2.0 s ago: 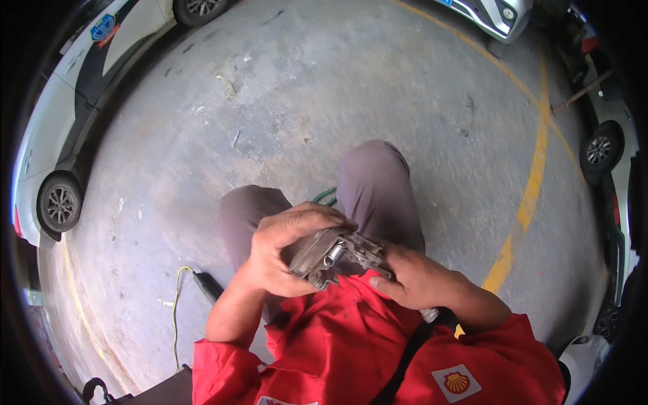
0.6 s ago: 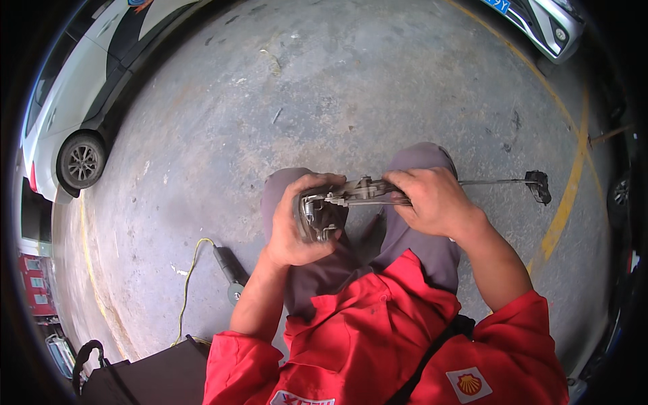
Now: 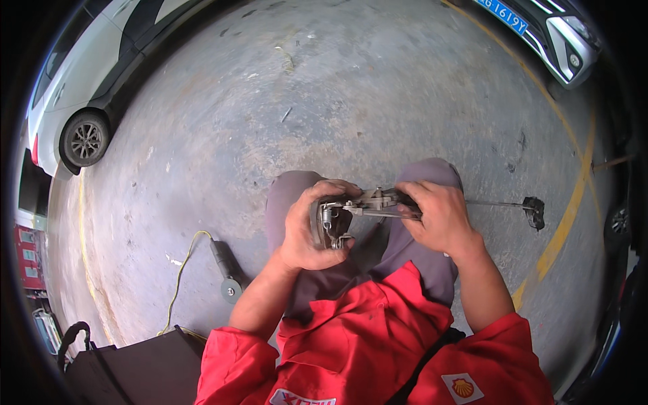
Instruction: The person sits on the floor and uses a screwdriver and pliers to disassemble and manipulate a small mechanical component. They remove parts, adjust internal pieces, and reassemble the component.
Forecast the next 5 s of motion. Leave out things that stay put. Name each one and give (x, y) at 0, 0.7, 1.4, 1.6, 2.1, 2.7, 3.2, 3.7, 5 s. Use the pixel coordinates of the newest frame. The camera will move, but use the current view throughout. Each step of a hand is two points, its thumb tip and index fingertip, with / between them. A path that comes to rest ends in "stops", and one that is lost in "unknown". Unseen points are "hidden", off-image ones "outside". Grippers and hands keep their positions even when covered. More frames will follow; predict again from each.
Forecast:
metal car door latch assembly with rods and wire connector: (346, 215) (327, 207) (291, 228) (280, 253) (282, 229) (306, 219) (323, 221) (338, 229) (372, 233)
green-handled combination pliers: (374, 199) (374, 199) (374, 199) (374, 199) (357, 211) (455, 235) (433, 256) (380, 254) (382, 289)
left hand: (351, 243)/(342, 188) (329, 243)/(312, 185) (282, 234)/(264, 205) (250, 251)/(245, 246) (286, 244)/(271, 223) (309, 246)/(304, 200) (329, 246)/(319, 199) (347, 246)/(329, 207) (383, 244)/(357, 213)
right hand: (403, 209)/(402, 188) (510, 233)/(517, 215) (422, 241)/(427, 240) (392, 212)/(395, 208) (367, 218)/(366, 209) (457, 253)/(456, 253) (452, 290)/(443, 256) (453, 286)/(431, 248) (465, 314)/(471, 286)

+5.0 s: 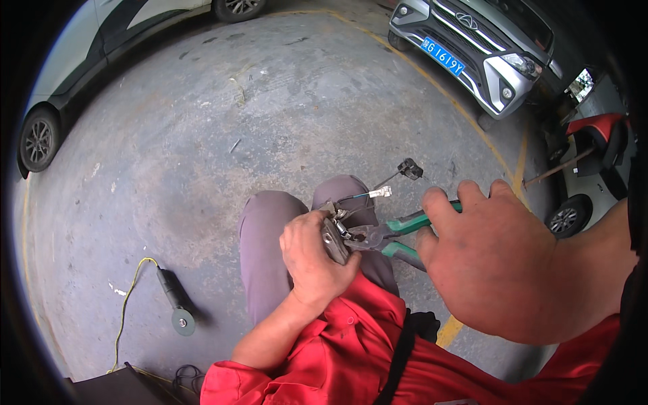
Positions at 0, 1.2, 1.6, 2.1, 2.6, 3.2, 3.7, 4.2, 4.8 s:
metal car door latch assembly with rods and wire connector: (337, 233) (344, 229) (351, 227) (354, 224) (352, 225) (297, 210) (239, 226) (335, 208) (363, 215)
green-handled combination pliers: (393, 238) (392, 229) (398, 230) (403, 220) (397, 224) (422, 190) (408, 258) (409, 276) (409, 276)
green-handled needle-nose pliers: (394, 242) (394, 242) (394, 242) (394, 242) (394, 242) (394, 242) (394, 242) (423, 239) (478, 231)
left hand: (347, 246)/(324, 211) (355, 239)/(333, 208) (363, 240)/(342, 205) (364, 239)/(343, 202) (362, 239)/(344, 204) (316, 222)/(285, 192) (235, 246)/(236, 218) (348, 227)/(324, 191) (367, 230)/(355, 193)
right hand: (457, 269)/(454, 244) (443, 263)/(446, 239) (468, 258)/(469, 236) (472, 248)/(480, 227) (460, 238)/(465, 219) (469, 210)/(469, 203) (392, 267)/(400, 261) (381, 267)/(383, 261) (488, 257)/(487, 246)

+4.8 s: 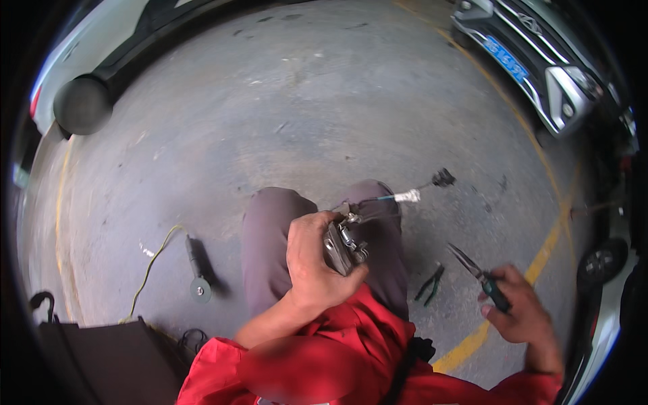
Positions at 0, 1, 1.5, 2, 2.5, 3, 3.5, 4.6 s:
metal car door latch assembly with rods and wire connector: (344, 241) (361, 246) (356, 247) (354, 246) (355, 247) (358, 246) (346, 239) (303, 225)
green-handled needle-nose pliers: (485, 280) (427, 287) (416, 290) (406, 285) (392, 291) (392, 283) (396, 274) hidden
left hand: (349, 256)/(336, 217) (371, 259)/(354, 224) (367, 260)/(349, 225) (364, 259)/(346, 225) (365, 260)/(348, 225) (367, 257)/(349, 224) (357, 256)/(336, 215) (320, 268)/(299, 195)
right hand: (487, 313)/(491, 299) (458, 323)/(471, 294) (456, 327)/(470, 300) (450, 331)/(462, 314) (448, 332)/(461, 323) (465, 326)/(475, 317) (462, 331)/(476, 314) (408, 269)/(403, 280)

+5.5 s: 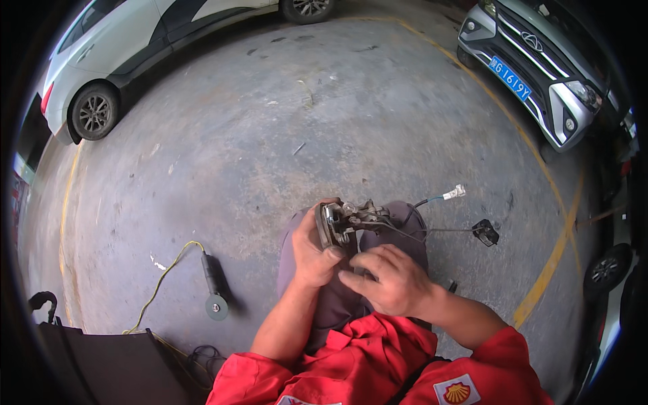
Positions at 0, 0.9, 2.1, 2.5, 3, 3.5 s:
metal car door latch assembly with rods and wire connector: (341, 222) (335, 225) (335, 209) stops
left hand: (339, 253)/(334, 200) (327, 250)/(328, 199) (294, 200)/(329, 188) (299, 188)/(332, 188) (303, 189)/(336, 192) (296, 193)/(336, 192)
right hand: (360, 281)/(345, 274) (350, 279)/(353, 260) (322, 131)/(333, 154) (325, 130)/(333, 154) (347, 237)/(342, 224) (341, 240)/(340, 228)

